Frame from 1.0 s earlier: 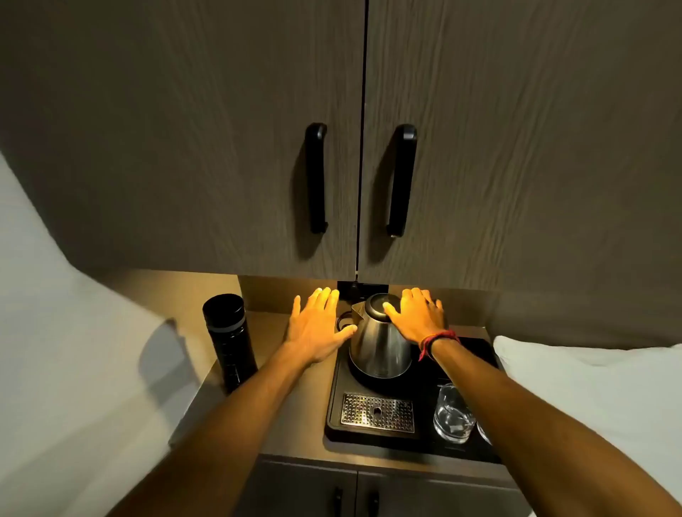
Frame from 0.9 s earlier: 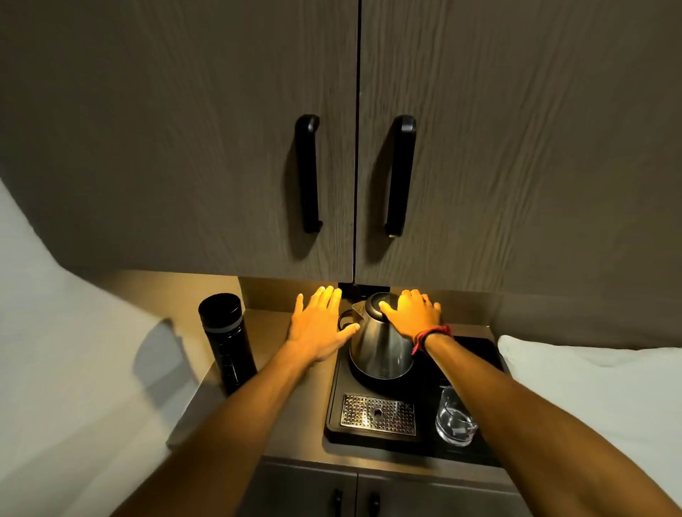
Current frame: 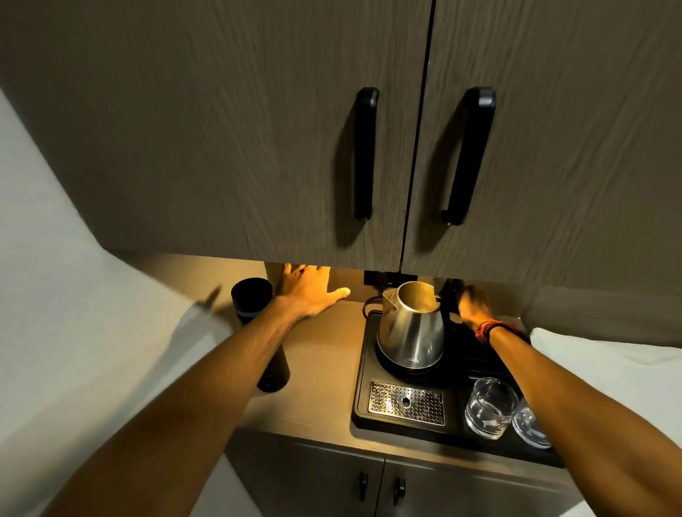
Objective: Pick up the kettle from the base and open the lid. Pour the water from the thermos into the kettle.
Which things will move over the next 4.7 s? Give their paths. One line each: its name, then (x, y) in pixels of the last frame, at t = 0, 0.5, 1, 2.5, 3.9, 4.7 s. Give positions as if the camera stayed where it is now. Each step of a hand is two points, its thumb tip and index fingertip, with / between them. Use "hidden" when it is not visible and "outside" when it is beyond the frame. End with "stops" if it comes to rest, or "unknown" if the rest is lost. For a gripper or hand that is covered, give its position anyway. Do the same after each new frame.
stainless steel electric kettle: (410, 328) (368, 331) (319, 334) (316, 342) stops
black thermos bottle: (266, 346) (266, 346) (256, 345) (257, 346) (240, 346) (236, 344)
round black thermos cap: (253, 295) (256, 293) (260, 291) (311, 403) stops
left hand: (345, 289)/(321, 276) (298, 300)/(278, 269) (269, 303)/(253, 274) (284, 323)/(243, 307) (292, 331)/(269, 304) (287, 329)/(267, 303)

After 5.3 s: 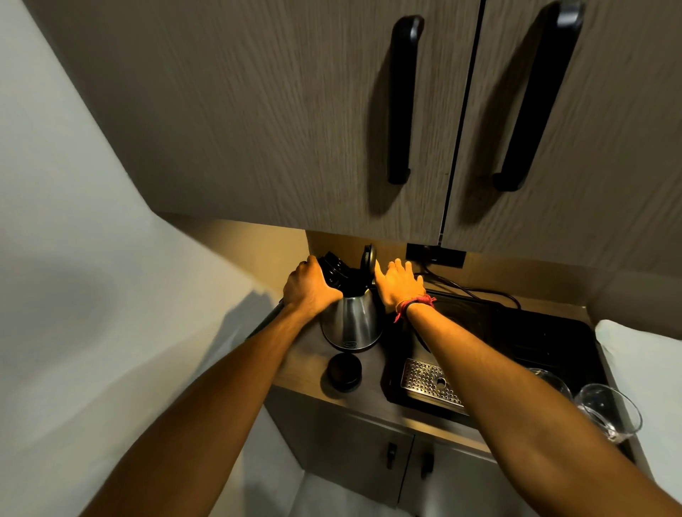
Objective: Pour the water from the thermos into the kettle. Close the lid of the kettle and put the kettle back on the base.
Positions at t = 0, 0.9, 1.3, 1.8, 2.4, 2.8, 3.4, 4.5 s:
stainless steel electric kettle: (352, 314) (340, 317) (332, 322) (332, 322) (332, 322) (332, 322) (352, 316) (451, 307)
black thermos bottle: (293, 298) (291, 315) stops
round black thermos cap: (344, 371) (344, 371) (339, 379) (319, 299) (271, 266) (278, 271) stops
left hand: (345, 292)/(317, 267) (311, 300)/(281, 279) (311, 315)/(277, 293) (291, 325)/(258, 294) (287, 311)/(240, 271) (315, 291)/(281, 245) (364, 324)/(354, 269) (473, 318)/(467, 259)
right hand: (379, 277)/(386, 264) (333, 284)/(336, 265) (320, 366)/(322, 345) (301, 311)/(312, 271) (265, 290)/(263, 254) (321, 280)/(331, 241) (385, 289)/(385, 274) (502, 291)/(501, 278)

